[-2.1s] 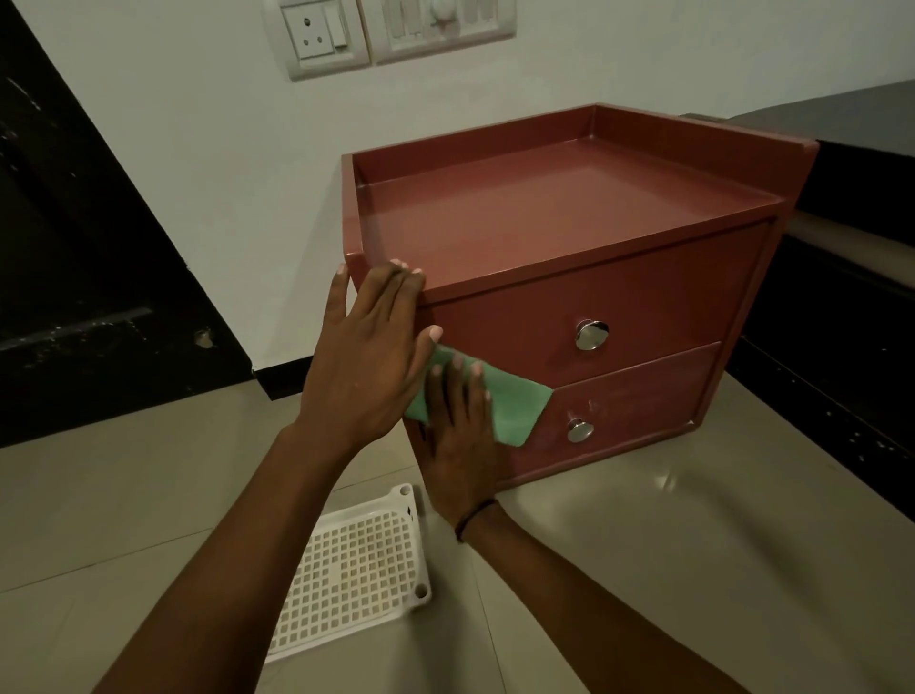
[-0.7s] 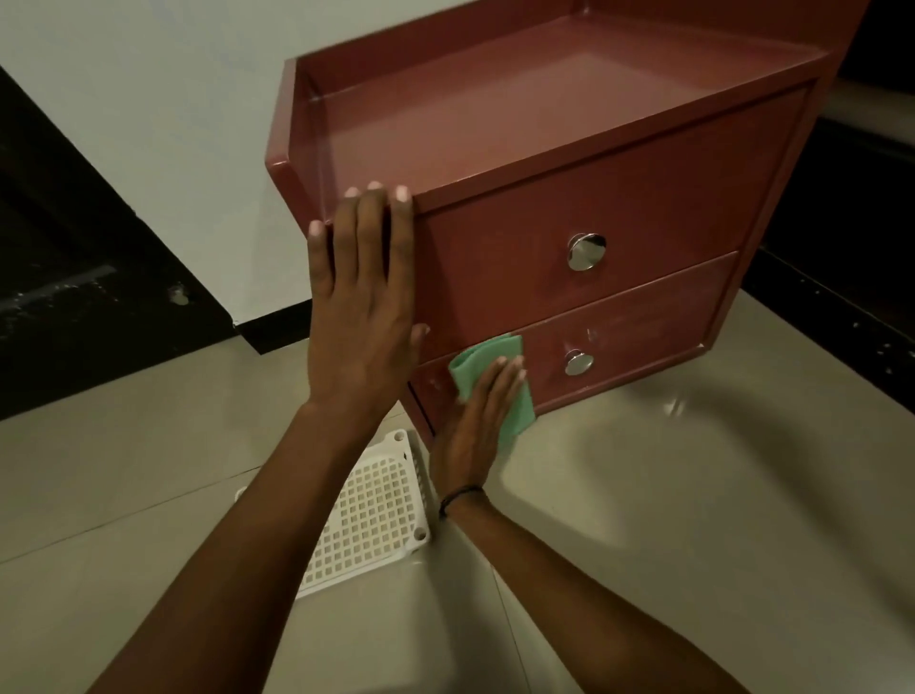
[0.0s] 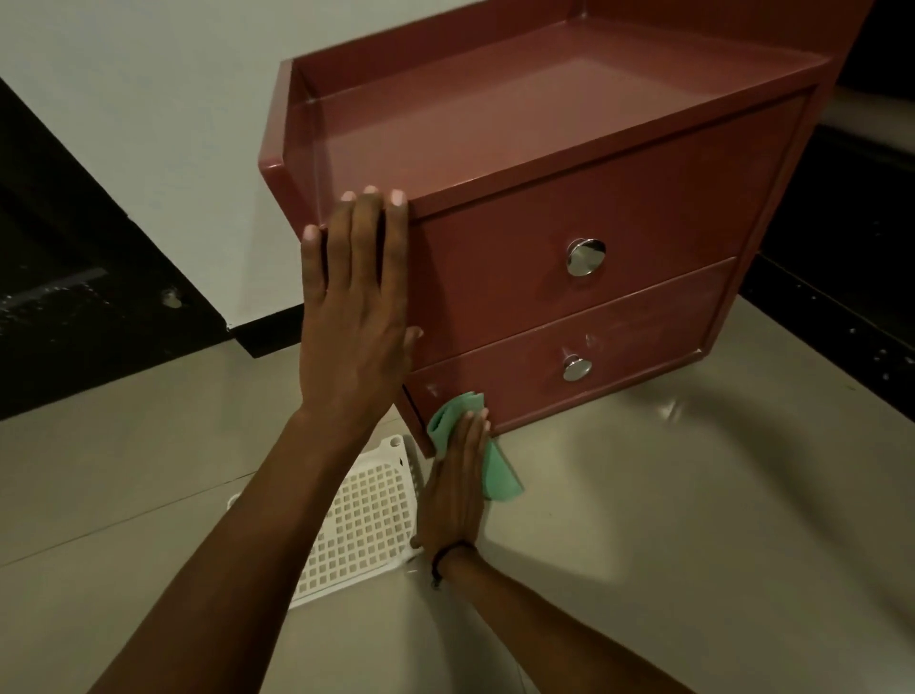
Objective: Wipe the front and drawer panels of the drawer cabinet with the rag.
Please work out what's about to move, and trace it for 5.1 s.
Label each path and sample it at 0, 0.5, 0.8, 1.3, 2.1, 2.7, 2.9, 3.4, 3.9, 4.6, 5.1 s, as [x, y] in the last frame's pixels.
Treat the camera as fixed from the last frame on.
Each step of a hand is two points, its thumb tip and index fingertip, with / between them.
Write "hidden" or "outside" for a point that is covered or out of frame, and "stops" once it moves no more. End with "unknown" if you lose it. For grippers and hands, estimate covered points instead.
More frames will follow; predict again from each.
green rag: [473, 444] [441, 413] [481, 443] [456, 469] [549, 346] [599, 411] [685, 363] [658, 320] [589, 355] [601, 343] [713, 293]
right hand: [442, 451]/[475, 416] [400, 440]/[423, 386] [464, 466]/[451, 419] [423, 483]/[459, 449] [526, 366]/[562, 344] [628, 413]/[630, 390] [657, 372]/[656, 358] [629, 344]/[653, 327] [575, 379]/[584, 342] [583, 379]/[600, 349] [675, 300]/[710, 301]

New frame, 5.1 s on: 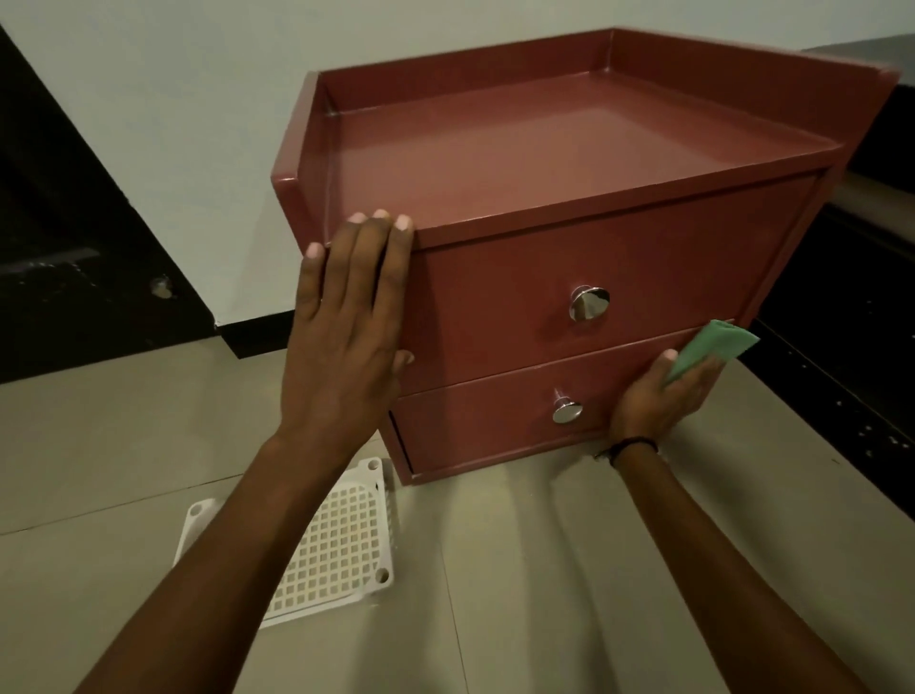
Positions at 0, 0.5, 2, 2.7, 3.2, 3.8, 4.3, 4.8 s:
green rag: [709, 351] [661, 379] [598, 391] [580, 421] [637, 414] [522, 464] [493, 434] [399, 476]
left hand: [398, 356]/[389, 215] [396, 354]/[389, 213] [399, 355]/[390, 215] [400, 356]/[392, 215] [397, 353]/[391, 214] [397, 355]/[389, 215] [395, 360]/[391, 219] [320, 400]/[323, 291]
right hand: [671, 353]/[706, 358] [636, 400]/[660, 383] [580, 416]/[597, 382] [572, 427]/[574, 415] [655, 411]/[635, 415] [555, 442]/[536, 428] [535, 410]/[517, 396] [424, 410]/[399, 412]

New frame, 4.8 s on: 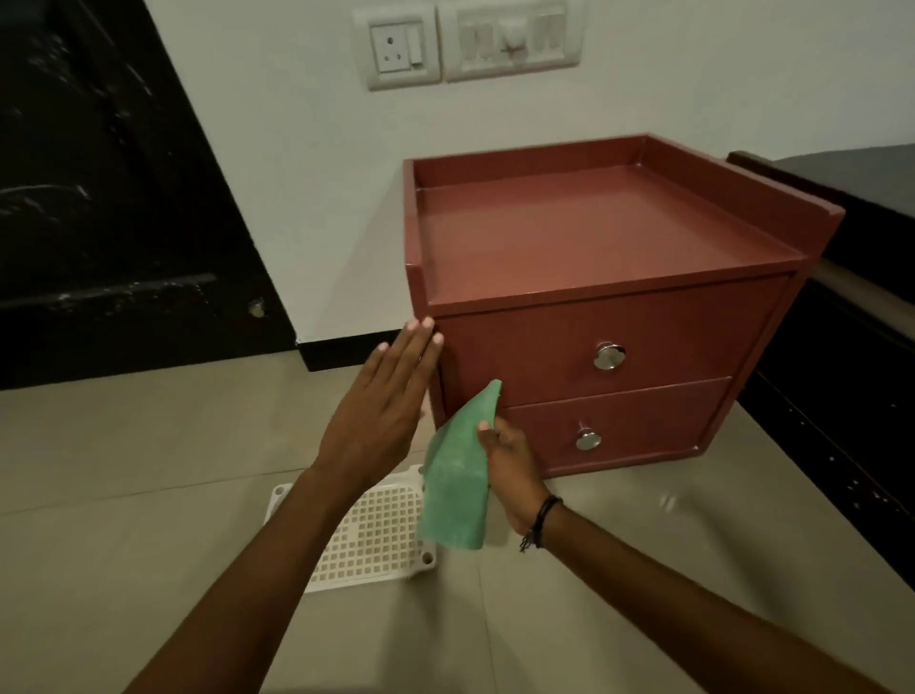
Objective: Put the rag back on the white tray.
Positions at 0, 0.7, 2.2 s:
green rag: [459, 472] [378, 529] [357, 530]
left hand: [409, 409]/[426, 334] [240, 532]/[203, 471] [257, 560]/[225, 513]
right hand: [481, 424]/[461, 425] [354, 495]/[348, 483] [329, 559]/[324, 528]

